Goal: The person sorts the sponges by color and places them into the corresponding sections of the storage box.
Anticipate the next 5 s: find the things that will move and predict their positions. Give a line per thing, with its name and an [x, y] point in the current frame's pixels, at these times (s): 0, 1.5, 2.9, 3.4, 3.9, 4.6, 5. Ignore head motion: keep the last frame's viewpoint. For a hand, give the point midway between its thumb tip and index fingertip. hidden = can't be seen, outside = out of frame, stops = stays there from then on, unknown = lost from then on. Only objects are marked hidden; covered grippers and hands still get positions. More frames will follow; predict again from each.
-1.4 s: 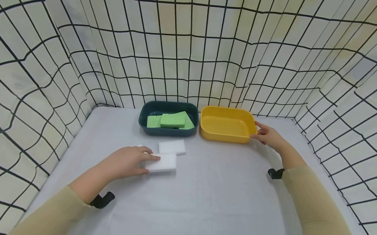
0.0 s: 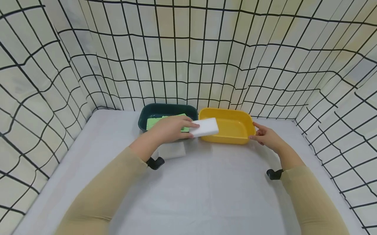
white rectangular sponge: [204, 127] [218, 129] stops
left hand: [189, 133] [206, 127] [186, 134] [160, 145] [154, 151] [158, 154] [159, 154]

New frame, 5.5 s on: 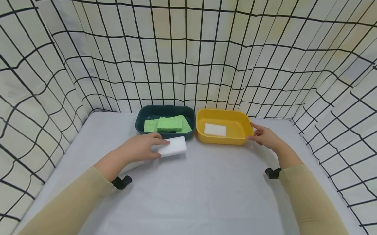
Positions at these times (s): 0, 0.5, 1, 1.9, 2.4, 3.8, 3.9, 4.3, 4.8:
white rectangular sponge: [172, 147] [183, 141] [206, 131] [230, 129] [234, 132] stops
left hand: [158, 150] [169, 145] [192, 136] [216, 131] [220, 133] [214, 127] [212, 127] [198, 131] [163, 142]

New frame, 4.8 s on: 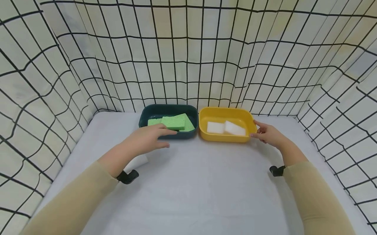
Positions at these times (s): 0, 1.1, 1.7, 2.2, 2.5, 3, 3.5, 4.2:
white rectangular sponge: [137, 162] [130, 161] [130, 161] [133, 158] [139, 152] [157, 142] [183, 128] [207, 117]
left hand: [166, 140] [121, 165] [119, 168] [121, 163] [127, 158] [144, 148] [170, 135] [194, 122]

